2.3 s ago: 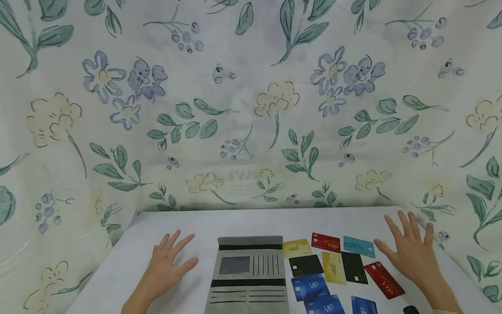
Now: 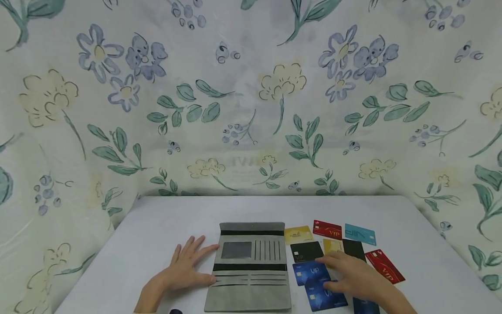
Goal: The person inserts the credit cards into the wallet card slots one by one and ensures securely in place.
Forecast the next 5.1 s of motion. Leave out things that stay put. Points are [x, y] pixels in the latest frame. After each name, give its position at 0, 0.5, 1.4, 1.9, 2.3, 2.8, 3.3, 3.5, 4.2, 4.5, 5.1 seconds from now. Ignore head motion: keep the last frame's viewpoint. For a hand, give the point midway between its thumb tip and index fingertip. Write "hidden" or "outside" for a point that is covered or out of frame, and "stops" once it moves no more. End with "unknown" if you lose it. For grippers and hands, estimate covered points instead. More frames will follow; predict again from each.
dark blue VIP card: [326, 296] [324, 295] [324, 293] [325, 297] [326, 297] [326, 296] [326, 287] [325, 286] [311, 264] [289, 252] [249, 251]
right hand: [305, 273] [307, 292] [307, 293] [307, 296] [307, 299] [307, 294] [308, 282] [309, 276] [297, 254] [277, 243] [239, 240]

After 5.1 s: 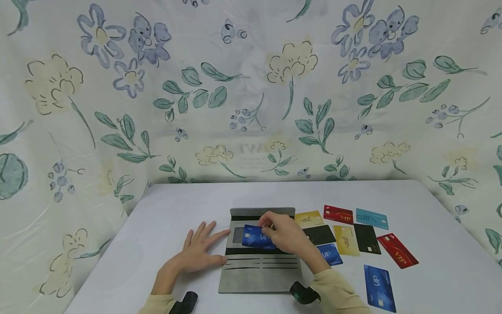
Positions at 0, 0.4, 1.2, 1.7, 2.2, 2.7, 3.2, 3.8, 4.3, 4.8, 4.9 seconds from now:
dark blue VIP card: [260, 237] [248, 240] [242, 248] [242, 250] [244, 250] [244, 252] [243, 255] stops
right hand: [249, 226] [236, 230] [230, 239] [230, 241] [233, 244] [232, 248] [231, 252] [233, 254] [233, 254] [244, 258] [251, 257]

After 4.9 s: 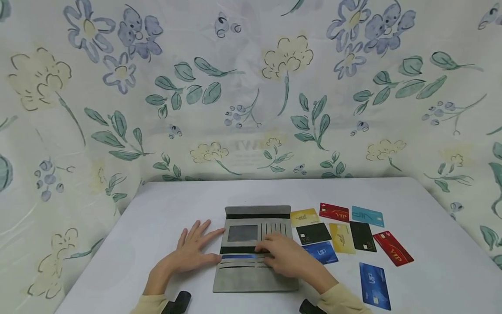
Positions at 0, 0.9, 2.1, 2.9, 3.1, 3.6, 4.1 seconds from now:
dark blue VIP card: [319, 253] [318, 255] [317, 253] [319, 249] [319, 247] [306, 235] [272, 236]
right hand: [246, 255] [300, 250] [304, 250] [306, 241] [305, 238] [295, 226] [264, 227]

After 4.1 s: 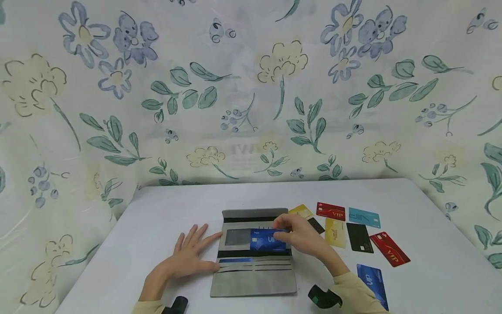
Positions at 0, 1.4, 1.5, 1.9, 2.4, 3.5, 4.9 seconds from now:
dark blue VIP card: [268, 240] [236, 254] [236, 254] [235, 256] stops
right hand: [260, 230] [231, 246] [230, 246] stops

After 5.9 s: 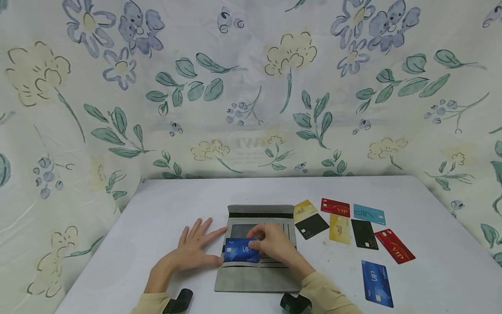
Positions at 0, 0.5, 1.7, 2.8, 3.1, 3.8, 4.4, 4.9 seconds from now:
right hand: [236, 240] [236, 240] [235, 251] [231, 254] [230, 254] [228, 255] [228, 255] [238, 240]

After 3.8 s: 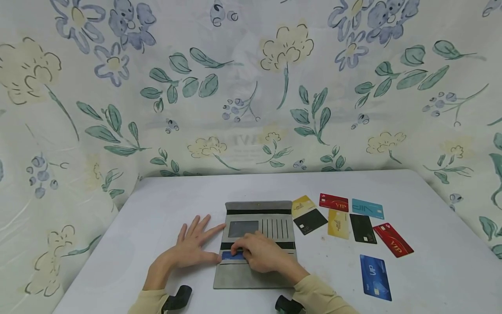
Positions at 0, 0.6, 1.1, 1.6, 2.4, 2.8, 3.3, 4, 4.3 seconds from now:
right hand: [226, 252] [226, 253] [236, 237] [275, 202] [331, 188] [346, 197] [356, 207] stops

